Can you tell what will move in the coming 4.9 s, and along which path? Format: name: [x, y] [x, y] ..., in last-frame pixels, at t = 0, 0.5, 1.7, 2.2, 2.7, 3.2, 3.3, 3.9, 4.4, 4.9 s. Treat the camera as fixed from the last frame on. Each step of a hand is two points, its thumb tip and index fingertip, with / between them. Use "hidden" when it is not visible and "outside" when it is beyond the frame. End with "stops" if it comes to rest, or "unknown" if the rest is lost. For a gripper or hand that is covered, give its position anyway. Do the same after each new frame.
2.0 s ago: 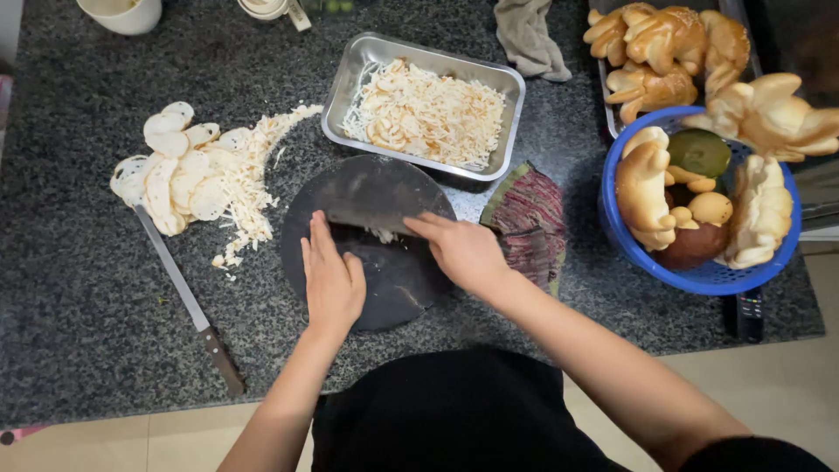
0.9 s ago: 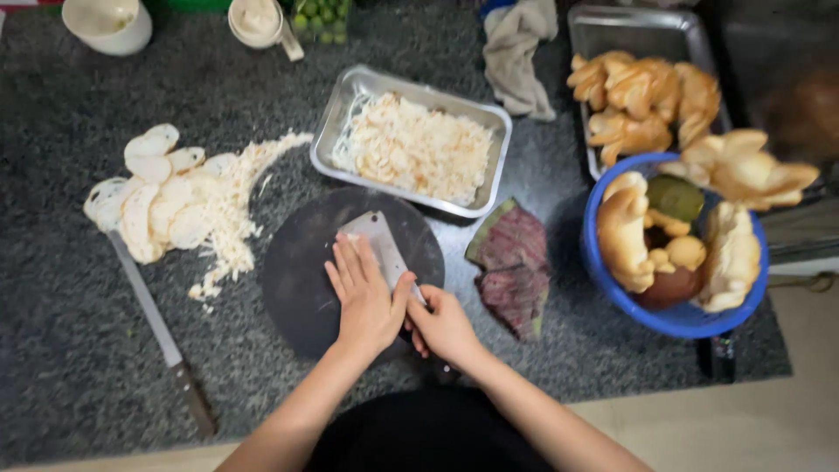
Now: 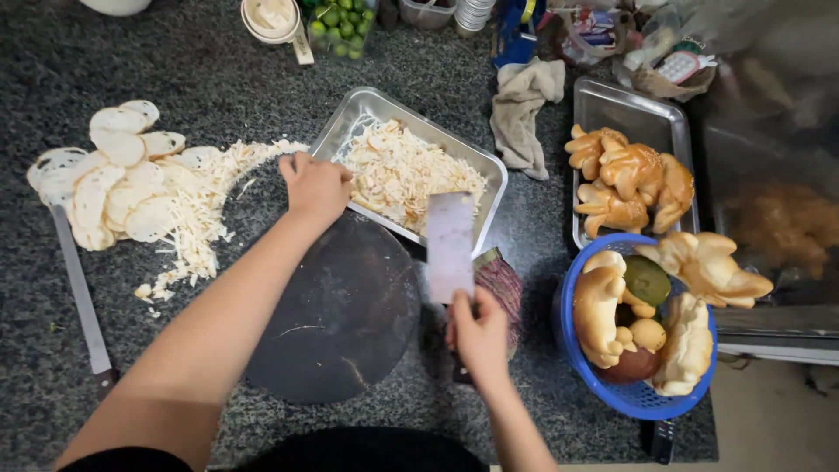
steel cleaver with black handle: [451, 265] [438, 273] [434, 288] [410, 304] [413, 309] [410, 312] [409, 312] [405, 314] [357, 316] [360, 318]
small bunch of pale bread pieces: hidden hidden hidden [324, 297] [327, 300] [334, 294] [334, 298] [337, 291] [340, 298] [341, 299]
left hand: [349, 187]/[350, 182] [353, 193]/[342, 180] [331, 196]/[328, 187] [293, 284]/[301, 275] [326, 283]/[337, 285] [337, 293]/[337, 277] [336, 295]/[336, 279] [333, 296]/[321, 285] [331, 325]/[331, 310] [330, 314]/[332, 303]
right hand: [457, 293]/[454, 308] [444, 301]/[440, 314] [439, 317]/[438, 332] [420, 334]/[414, 341] [422, 340]/[422, 354] [420, 341]/[415, 350] [420, 342]/[415, 351] [408, 347]/[407, 345] [390, 363]/[383, 331] [390, 364]/[380, 334]

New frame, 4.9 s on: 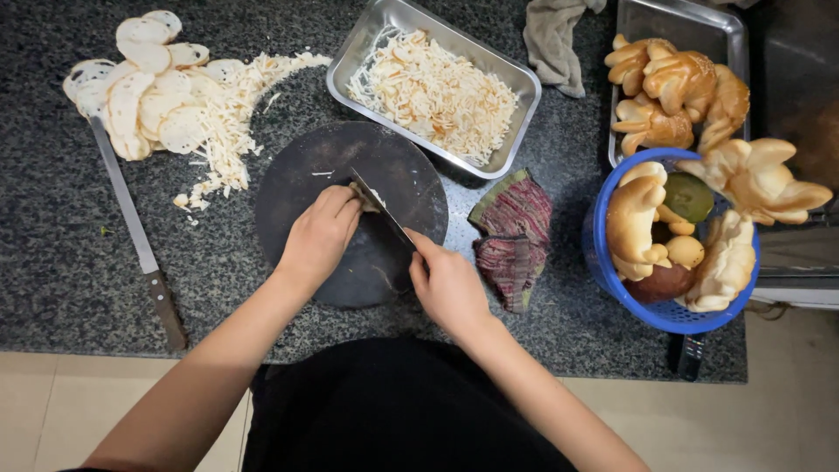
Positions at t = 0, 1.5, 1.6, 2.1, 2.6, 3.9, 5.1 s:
steel cleaver with black handle: [387, 215] [373, 216] [364, 203] [378, 219] [368, 205] [372, 213] [380, 217]
right hand: [415, 258]/[406, 231] [404, 262]/[394, 231] [393, 245]/[384, 216] [414, 273]/[403, 240] [399, 251]/[390, 222] [405, 264]/[396, 234] [413, 271]/[404, 240]

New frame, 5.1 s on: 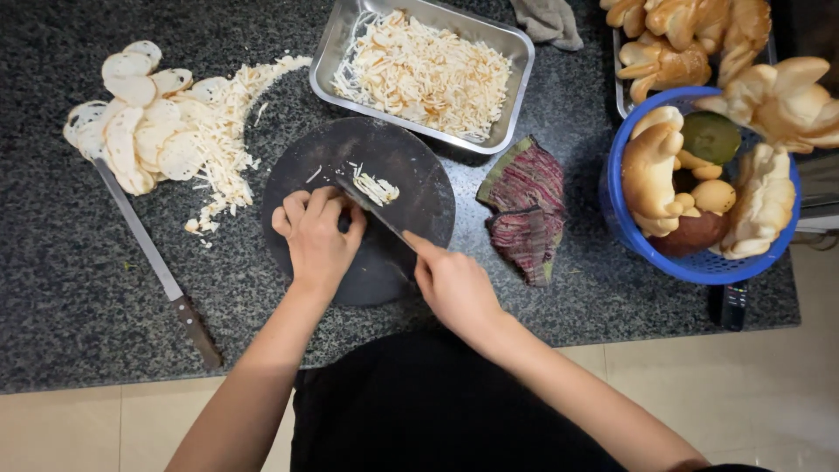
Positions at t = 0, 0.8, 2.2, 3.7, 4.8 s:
steel cleaver with black handle: [379, 215] [374, 219] [373, 197] [515, 150] [382, 200]
left hand: [358, 209]/[349, 208] [358, 212]/[346, 213] [388, 216]/[331, 176] [431, 97]/[423, 92] [365, 212]/[363, 194]
right hand: [421, 264]/[408, 233] [418, 265]/[403, 236] [386, 231]/[387, 250] [520, 171]/[506, 183] [424, 250]/[411, 213]

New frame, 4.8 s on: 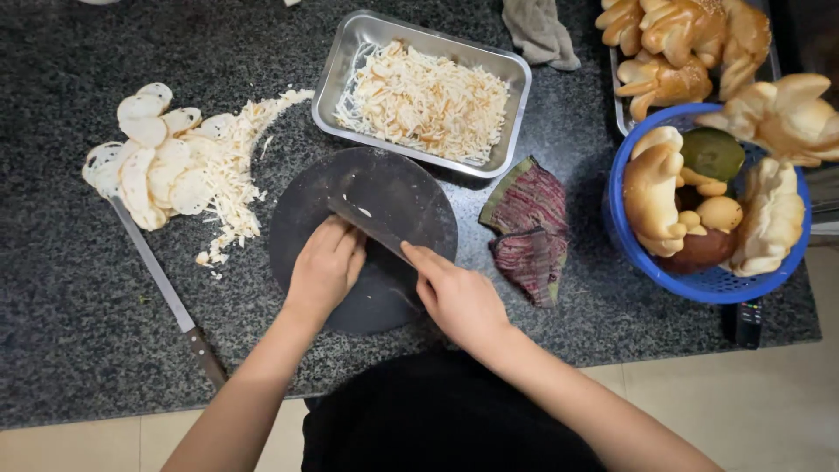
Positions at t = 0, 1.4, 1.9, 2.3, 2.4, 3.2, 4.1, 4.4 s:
steel cleaver with black handle: [378, 232] [373, 241] [380, 239] [359, 233] [354, 231] [353, 230] [370, 234] [365, 243]
left hand: [362, 243]/[360, 226] [355, 250]/[355, 236] [352, 248]/[353, 234] [353, 249]/[354, 233] [353, 250]/[354, 234] [350, 250]/[352, 234] [347, 248]/[350, 235] [348, 248]/[348, 240]
right hand: [421, 281]/[406, 245] [420, 284]/[401, 252] [423, 281]/[407, 253] [407, 278]/[389, 247] [399, 273]/[381, 242] [400, 275]/[382, 243] [415, 279]/[399, 250] [411, 288]/[394, 255]

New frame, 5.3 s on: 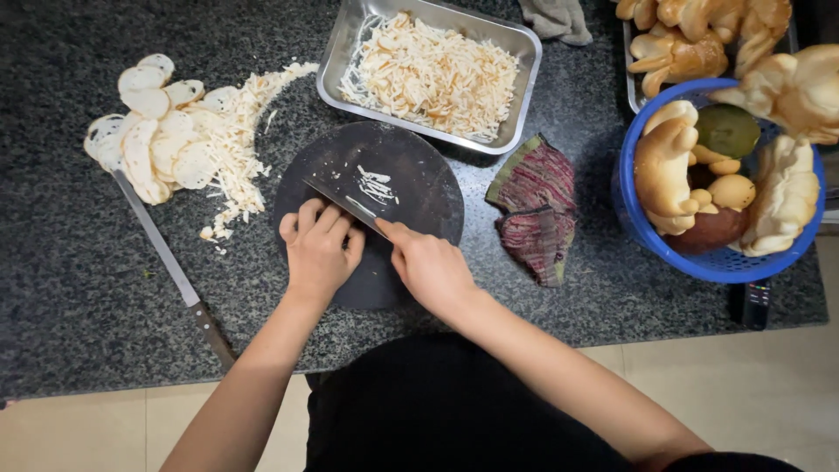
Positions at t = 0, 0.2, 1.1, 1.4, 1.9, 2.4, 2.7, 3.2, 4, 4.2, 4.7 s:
steel cleaver with black handle: [351, 207] [370, 210] [371, 223] [353, 209] [363, 218] [361, 218] [349, 208] [358, 212] [444, 200] [439, 205] [410, 203]
left hand: [352, 225]/[351, 216] [350, 225]/[352, 215] [353, 226]/[351, 219] [353, 226]/[350, 222] [352, 226]/[351, 220] [352, 225]/[349, 221] [352, 223]/[349, 220] [350, 223]/[349, 218] [340, 212]/[330, 177] [339, 202]/[309, 156] [401, 219]/[343, 182]
right hand: [398, 251]/[379, 221] [415, 255]/[397, 226] [419, 270]/[402, 238] [402, 253]/[384, 223] [410, 262]/[392, 230] [408, 263]/[391, 232] [395, 250]/[378, 221] [403, 257]/[386, 230] [464, 221]/[467, 236] [460, 227]/[463, 245] [424, 228]/[427, 244]

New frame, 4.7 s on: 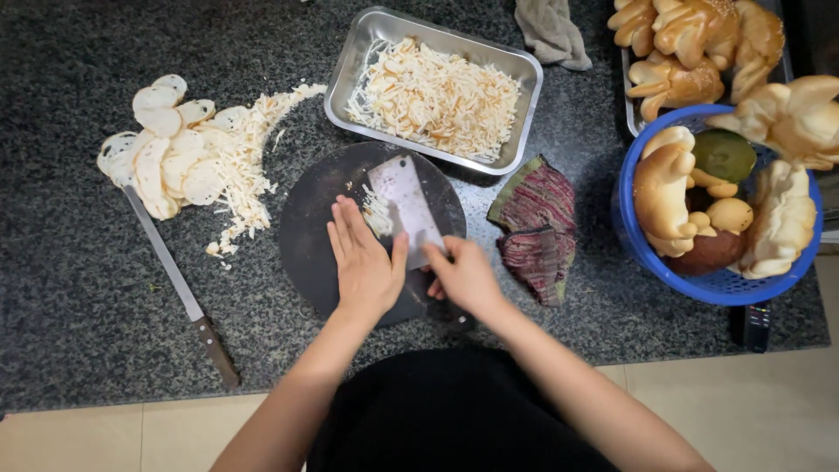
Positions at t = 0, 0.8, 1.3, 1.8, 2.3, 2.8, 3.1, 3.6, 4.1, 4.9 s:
steel cleaver with black handle: [412, 223] [448, 172] [538, 140] [509, 159] [509, 166] [509, 168] [510, 170] stops
left hand: [403, 239]/[347, 202] [465, 191]/[445, 135] [427, 114]/[422, 70] [406, 94]/[408, 68] [387, 64]/[372, 49] [396, 85]/[416, 73] [395, 91]/[395, 73] [420, 74]/[422, 81] [416, 92]/[411, 87] [420, 65]/[444, 57]
right hand: [425, 248]/[428, 264] [457, 210]/[447, 229] [542, 165]/[528, 181] [515, 182]/[504, 198] [514, 189]/[503, 203] [515, 190]/[501, 202] [516, 193]/[503, 205] stops

